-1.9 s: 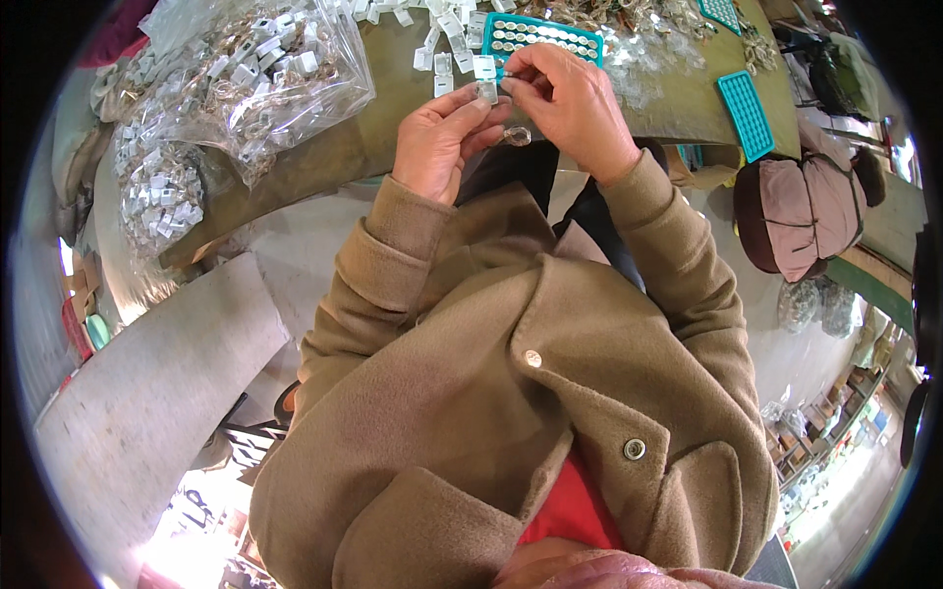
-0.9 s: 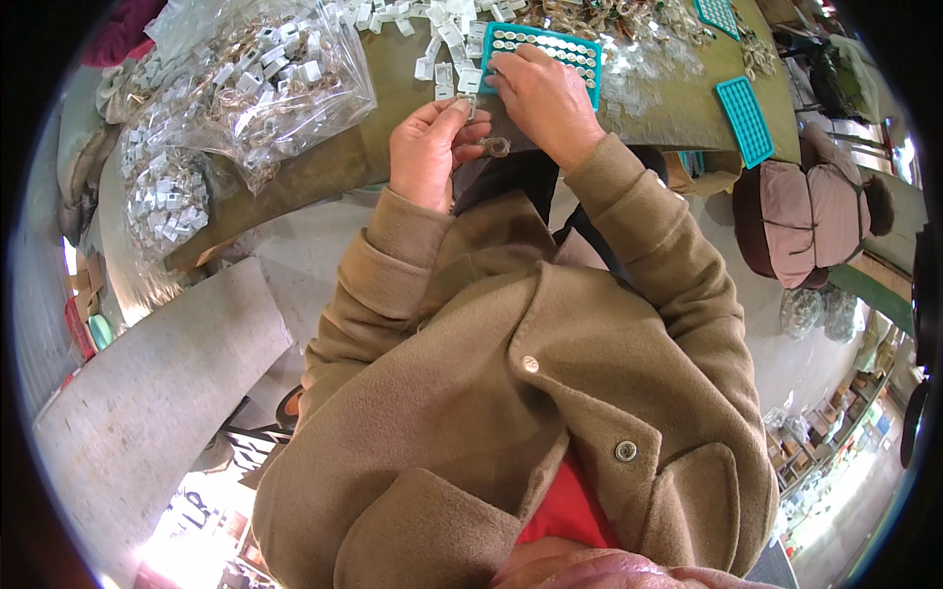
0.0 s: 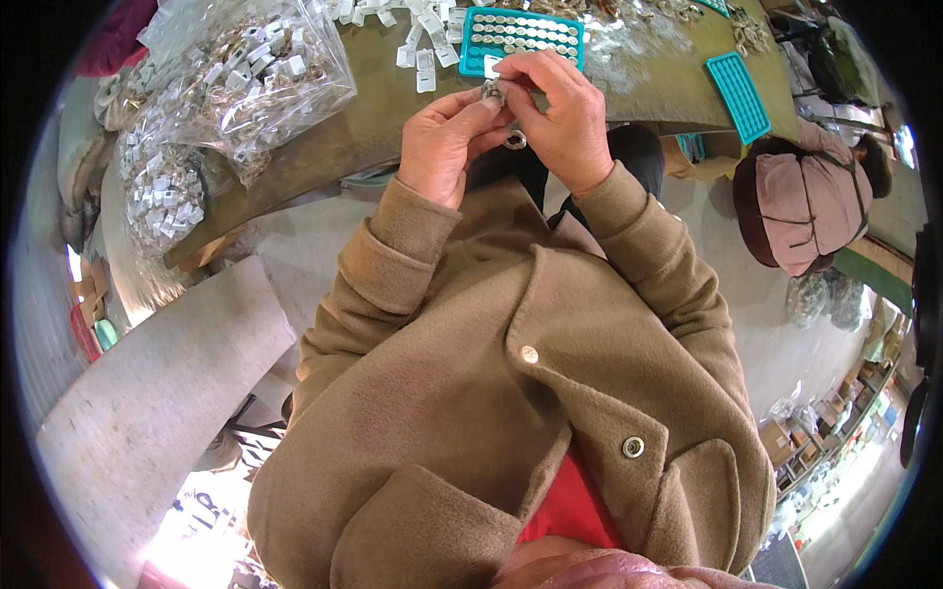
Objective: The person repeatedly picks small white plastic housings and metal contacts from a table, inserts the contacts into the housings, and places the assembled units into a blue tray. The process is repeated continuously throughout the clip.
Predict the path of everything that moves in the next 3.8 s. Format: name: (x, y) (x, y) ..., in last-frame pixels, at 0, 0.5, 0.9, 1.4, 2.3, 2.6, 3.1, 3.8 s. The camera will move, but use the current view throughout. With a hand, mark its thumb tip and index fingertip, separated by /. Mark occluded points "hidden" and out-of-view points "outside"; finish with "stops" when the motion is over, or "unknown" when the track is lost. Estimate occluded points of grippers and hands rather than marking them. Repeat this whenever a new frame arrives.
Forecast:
white plastic battery housing with coiled LED wire: (492, 85) (503, 89) (513, 77) (523, 105) (554, 145) (544, 134) (549, 122) (543, 120)
left hand: (487, 99)/(496, 92) (496, 101)/(499, 85) (499, 96)/(516, 95) (495, 105)/(511, 105) (546, 142)/(561, 143) (538, 133)/(556, 140) (533, 116)/(558, 125) (527, 112)/(548, 121)
right hand: (511, 82)/(505, 69) (514, 92)/(519, 73) (515, 75)/(512, 98) (532, 89)/(502, 86) (618, 134)/(623, 116) (608, 128)/(611, 110) (610, 119)/(597, 107) (563, 118)/(565, 112)

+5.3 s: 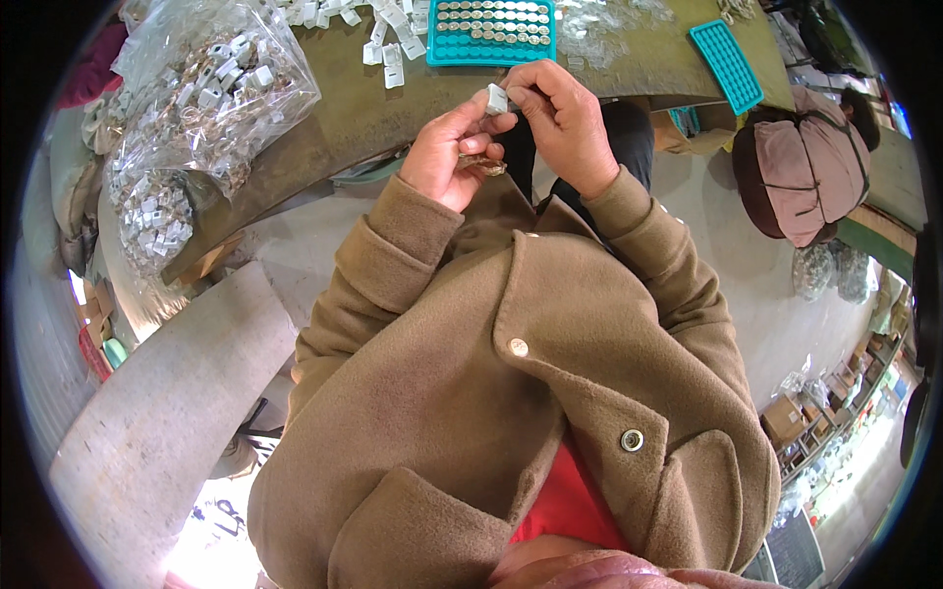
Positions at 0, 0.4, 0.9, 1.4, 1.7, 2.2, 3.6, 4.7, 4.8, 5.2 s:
white plastic battery housing with coiled LED wire: (497, 100) (498, 104) (467, 84) (384, 95) (417, 92) (416, 73) (433, 130) (401, 117) (408, 114) (407, 109)
white hinged plastic housing: (393, 65) (393, 65) (393, 65) (393, 65) (393, 65) (393, 65) (393, 65) (428, 88) (429, 81) (434, 72)
coiled LED wire with small circuit board: hidden hidden hidden hidden hidden outside (488, 92) (455, 85) (459, 82) (483, 127)
left hand: (473, 92)/(497, 101) (481, 97)/(499, 108) (447, 81)/(470, 84) (379, 73)/(394, 75) (414, 71)/(433, 72) (418, 33)/(439, 27) (467, 114)/(466, 110) (404, 78)/(419, 76) (408, 75)/(425, 71) (446, 84)/(450, 70)
right hand: (517, 91)/(516, 86) (517, 103)/(516, 98) (525, 86)/(526, 85) (519, 60)/(514, 57) outside outside (499, 79)/(499, 77) (455, 93)/(457, 85) (461, 89)/(461, 86) (478, 79)/(472, 85)

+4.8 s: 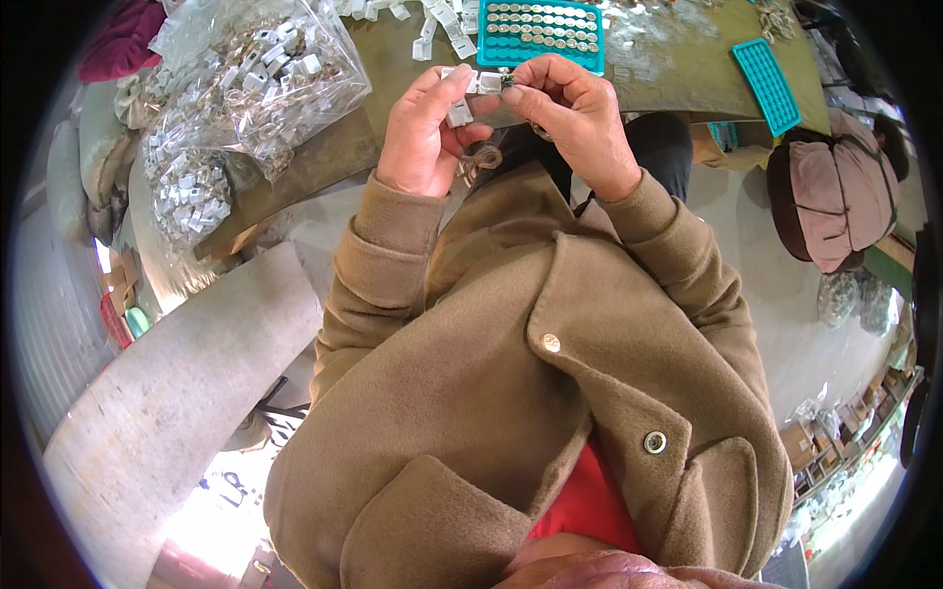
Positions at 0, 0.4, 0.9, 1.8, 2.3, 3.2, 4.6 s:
white plastic battery housing with coiled LED wire: (458, 113) (457, 108) (455, 106) (462, 140) (462, 125) (513, 131) (515, 141)
white hinged plastic housing: (480, 82) (485, 72) (499, 59) (473, 88) (483, 74) (529, 77) (547, 66)
coiled LED wire with small circuit board: (510, 85) (532, 132) (535, 127) (540, 112) (523, 164) (561, 120) (541, 116)
left hand: (459, 75)/(476, 72) (497, 87)/(501, 73) (496, 85)/(490, 56) (472, 94)/(485, 84) (467, 78)/(490, 70) (533, 93)/(540, 84) (539, 87)/(541, 76)
right hand: (512, 93)/(512, 90) (530, 85)/(523, 90) (521, 89)/(513, 88) (517, 101)/(514, 84) (528, 97)/(542, 90) (599, 52)/(597, 44) (558, 83)/(559, 78)

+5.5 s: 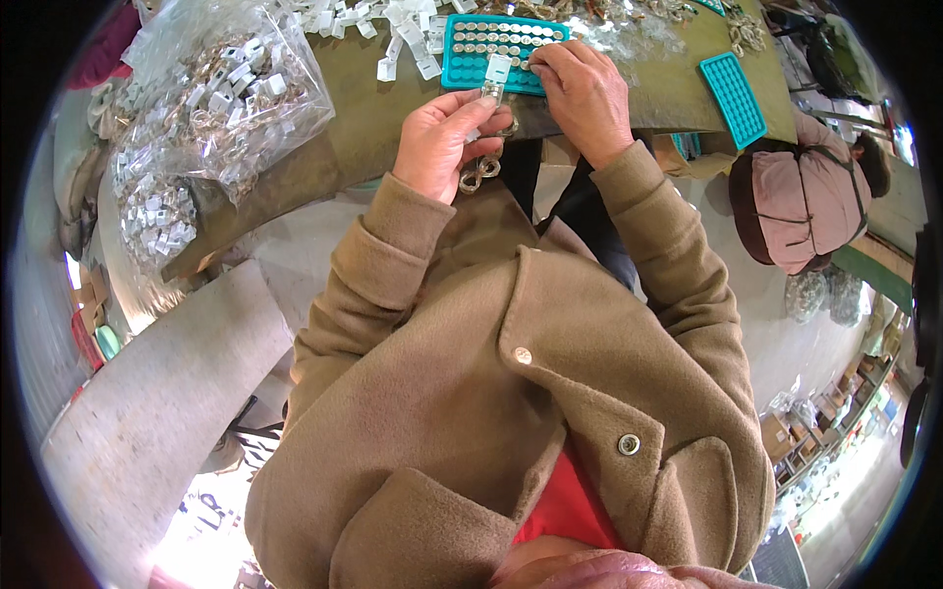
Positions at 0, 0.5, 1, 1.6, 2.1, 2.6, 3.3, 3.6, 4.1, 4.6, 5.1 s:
white plastic battery housing with coiled LED wire: (471, 137) (478, 144) (466, 132) (478, 147) (465, 161) (474, 168) (455, 207) (445, 203) (451, 169) (457, 179) (457, 156)
white hinged plastic housing: (495, 81) (503, 89) (502, 96) (505, 87) (495, 104) (503, 125) (488, 159) (473, 149) (479, 118) (485, 115) (489, 115)
coiled LED wire with small circuit board: (505, 128) (509, 152) (494, 166) (509, 163) (505, 159) (505, 213) (482, 217) (467, 212) (475, 183) stops
left hand: (487, 99)/(494, 95) (497, 107)/(507, 102) (504, 116)/(506, 99) (485, 106)/(500, 99) (467, 104)/(483, 103) (469, 115)/(490, 129) (478, 160)/(501, 163) (462, 148)/(488, 150) (460, 113)/(479, 126) (461, 106)/(485, 124) (473, 106)/(490, 120)
right hand: (542, 65)/(540, 62) (518, 96)/(522, 86) (517, 103)/(521, 92) (500, 85)/(490, 101) (505, 99)/(476, 86) (509, 140)/(496, 112) (528, 146)/(526, 122) (517, 146)/(510, 131) (517, 106)/(507, 103) stops

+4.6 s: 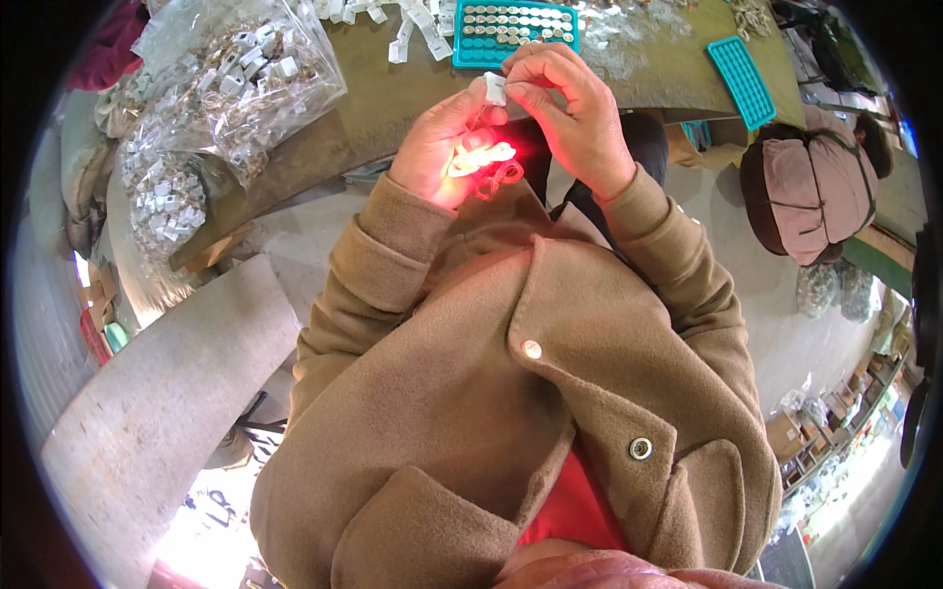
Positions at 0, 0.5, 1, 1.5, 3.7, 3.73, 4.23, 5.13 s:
white plastic battery housing with coiled LED wire: (469, 153) (468, 132) (484, 161) hidden hidden hidden hidden hidden
white hinged plastic housing: (495, 90) (500, 91) (512, 114) hidden hidden hidden hidden hidden
coiled LED wire with small circuit board: (483, 156) (486, 158) (503, 163) hidden hidden hidden hidden hidden
coiled LED wire with small circuit board: hidden hidden hidden outside (527, 86) (528, 87) (536, 94) (522, 75)
left hand: (471, 81)/(496, 99) (483, 83)/(500, 98) (507, 97)/(515, 105) (236, 24)/(227, 8) (512, 82)/(513, 77) (512, 83)/(512, 78) (518, 88)/(519, 82) (508, 81)/(507, 67)
right hand: (516, 86)/(516, 78) (522, 87)/(517, 82) (535, 101)/(528, 93) (642, 0)/outside (555, 73)/(530, 67) (556, 76)/(532, 68) (563, 86)/(541, 65) (540, 68)/(541, 43)

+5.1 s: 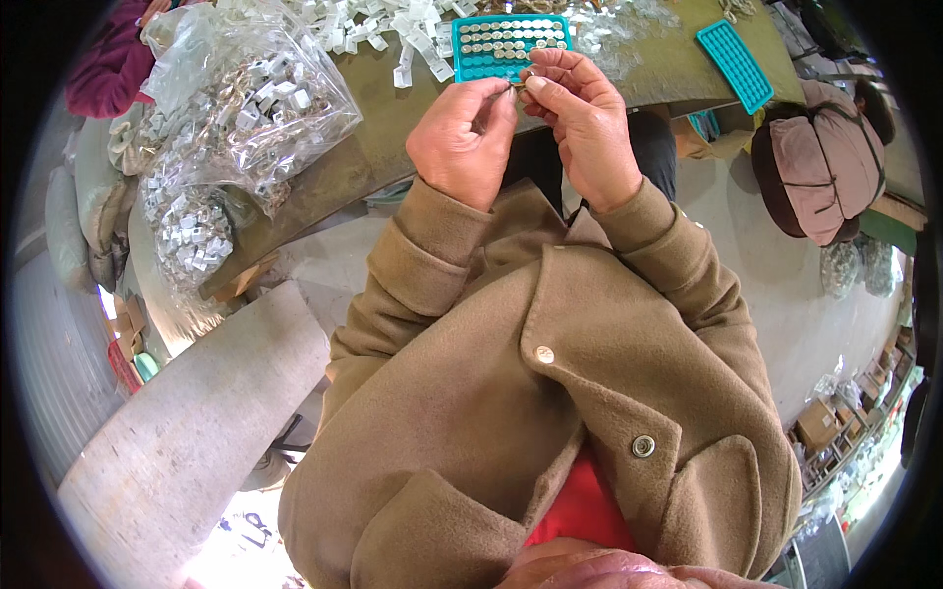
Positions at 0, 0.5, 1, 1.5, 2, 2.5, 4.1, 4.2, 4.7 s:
coiled LED wire with small circuit board: (520, 88) (521, 92) (518, 97) (518, 107) (522, 122) (510, 132) (518, 150) (519, 149) (521, 100)
white hinged plastic housing: (404, 68) (404, 68) (404, 68) (404, 68) (403, 70) (464, 79) (494, 80) (490, 78) (470, 89)
left hand: (508, 96)/(505, 82) (512, 97)/(509, 82) (517, 103)/(522, 97) (507, 114)/(510, 103) (409, 75)/(394, 61) (464, 100)/(464, 79) (488, 95)/(492, 85) (484, 92)/(490, 86) (467, 97)/(478, 89)
right hand: (536, 80)/(534, 55) (537, 81)/(534, 53) (525, 92)/(523, 88) (530, 89)/(530, 86) (511, 99)/(513, 97) (489, 89)/(489, 90) (500, 107)/(499, 97) (502, 108)/(499, 94) (512, 102)/(504, 82)

